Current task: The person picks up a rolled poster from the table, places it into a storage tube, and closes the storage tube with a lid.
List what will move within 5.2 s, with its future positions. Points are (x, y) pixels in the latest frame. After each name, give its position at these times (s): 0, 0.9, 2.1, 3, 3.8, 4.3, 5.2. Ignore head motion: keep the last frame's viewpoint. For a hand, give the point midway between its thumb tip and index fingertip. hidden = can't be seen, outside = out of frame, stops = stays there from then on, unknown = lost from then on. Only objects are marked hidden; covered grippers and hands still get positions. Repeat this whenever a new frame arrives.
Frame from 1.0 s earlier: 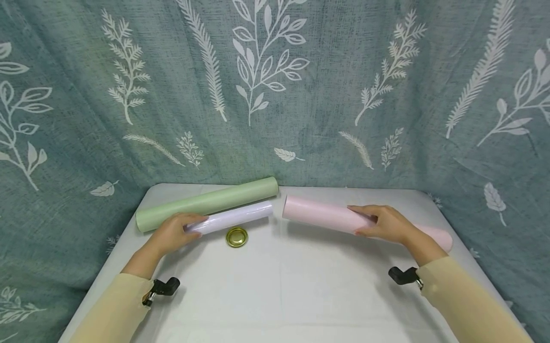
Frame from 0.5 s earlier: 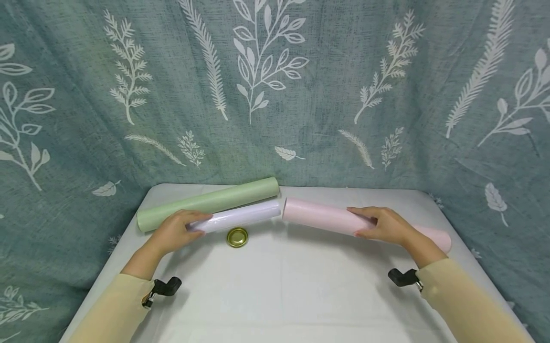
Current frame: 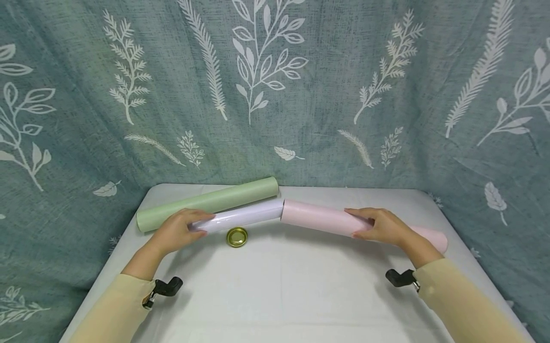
rolled lavender poster: (238, 217) (246, 221) (259, 226) (270, 223) (272, 230) (272, 229) (275, 225)
pink storage tube: (363, 226) (359, 225) (349, 227) (341, 228) (343, 232) stops
left hand: (219, 223) (229, 223) (242, 224) (252, 219) (253, 227) (254, 226) (254, 217)
right hand: (352, 221) (348, 221) (340, 224) (332, 224) (335, 229) stops

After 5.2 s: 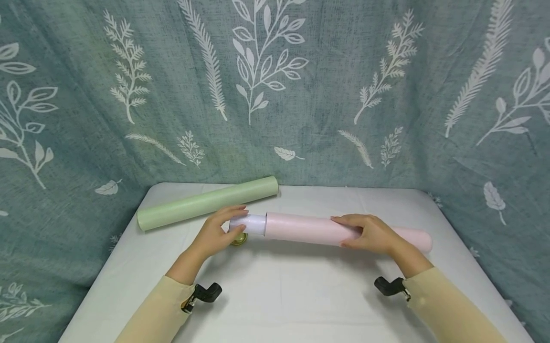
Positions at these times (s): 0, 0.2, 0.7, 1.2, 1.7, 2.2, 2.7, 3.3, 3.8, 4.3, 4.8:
rolled lavender poster: (275, 227) (278, 225) (279, 226) (286, 229) (291, 229) (296, 230) (300, 232) (304, 232) hidden hidden hidden
left hand: (254, 218) (251, 216) (247, 216) (252, 219) (257, 221) (260, 222) (263, 224) (267, 226) (268, 227) (262, 227) (250, 225)

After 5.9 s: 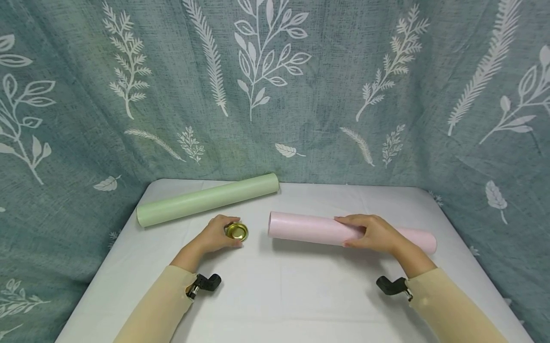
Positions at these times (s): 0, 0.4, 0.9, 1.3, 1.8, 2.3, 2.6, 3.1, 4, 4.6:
round gold lid: (237, 232) (237, 232) (237, 233) (238, 233) (247, 230) (254, 227) (259, 225) stops
left hand: (250, 229) (251, 231) (252, 231) (253, 232) (257, 227) (264, 224) (268, 223) stops

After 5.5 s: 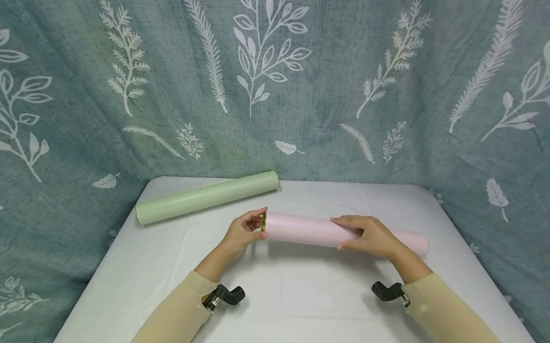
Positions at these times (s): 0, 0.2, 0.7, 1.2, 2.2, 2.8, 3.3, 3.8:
pink storage tube: (345, 234) (345, 235) (346, 234) (345, 235) (355, 220) (361, 210) (362, 205) (360, 201)
round gold lid: (264, 224) (264, 223) (264, 225) (264, 224) (272, 208) (281, 198) (285, 194) hidden
left hand: (274, 219) (275, 219) (275, 220) (275, 219) (260, 213) (242, 210) (233, 215) (222, 215)
right hand: (339, 232) (340, 231) (340, 233) (340, 233) (346, 218) (350, 206) (349, 200) (348, 197)

